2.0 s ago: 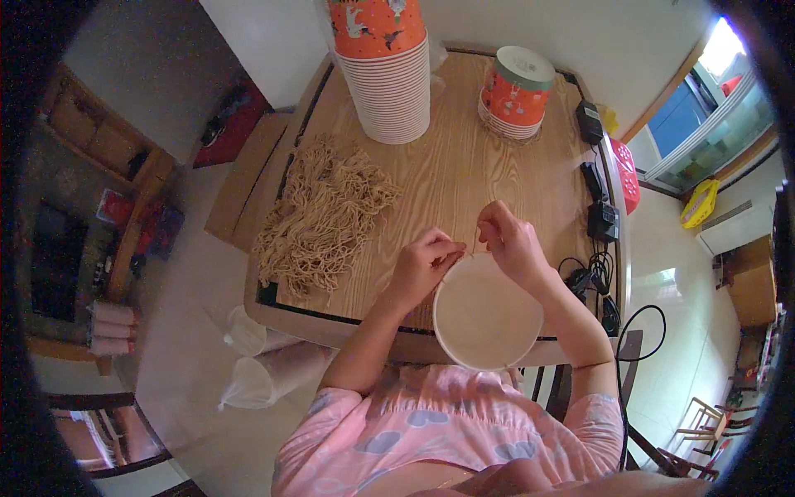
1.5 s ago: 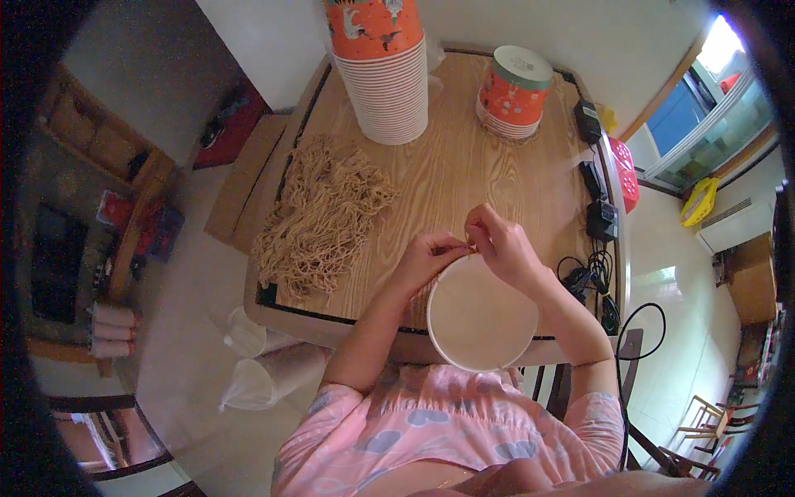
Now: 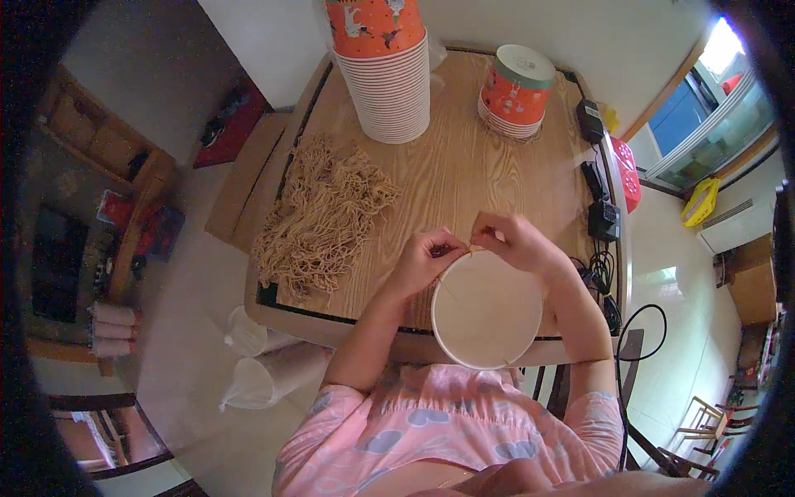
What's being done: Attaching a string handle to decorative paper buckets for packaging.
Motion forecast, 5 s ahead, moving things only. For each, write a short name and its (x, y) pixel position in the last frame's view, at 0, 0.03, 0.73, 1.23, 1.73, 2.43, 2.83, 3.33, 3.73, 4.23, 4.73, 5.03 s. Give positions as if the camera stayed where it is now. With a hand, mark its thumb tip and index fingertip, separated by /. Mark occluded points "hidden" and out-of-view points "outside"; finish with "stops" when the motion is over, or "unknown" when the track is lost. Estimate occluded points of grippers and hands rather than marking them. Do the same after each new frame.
tan string handle: (470, 248) (469, 248) (469, 247) (470, 248) (469, 249) (468, 248) (465, 246) (463, 245) (459, 246) stops
left hand: (463, 253)/(462, 251) (463, 253)/(462, 251) (463, 254)/(461, 253) (462, 256)/(461, 242) (461, 257)/(465, 247) (464, 252)/(464, 247) (461, 248)/(463, 244) (458, 243)/(460, 243) (449, 236)/(454, 235) stops
right hand: (478, 239)/(479, 241) (478, 239)/(480, 240) (484, 233)/(486, 235) (477, 240)/(481, 236) (474, 236)/(475, 232) (474, 240)/(475, 237) (473, 239)/(474, 236) (470, 240)/(472, 236) (468, 244)/(470, 240) (465, 243)/(470, 240) stops

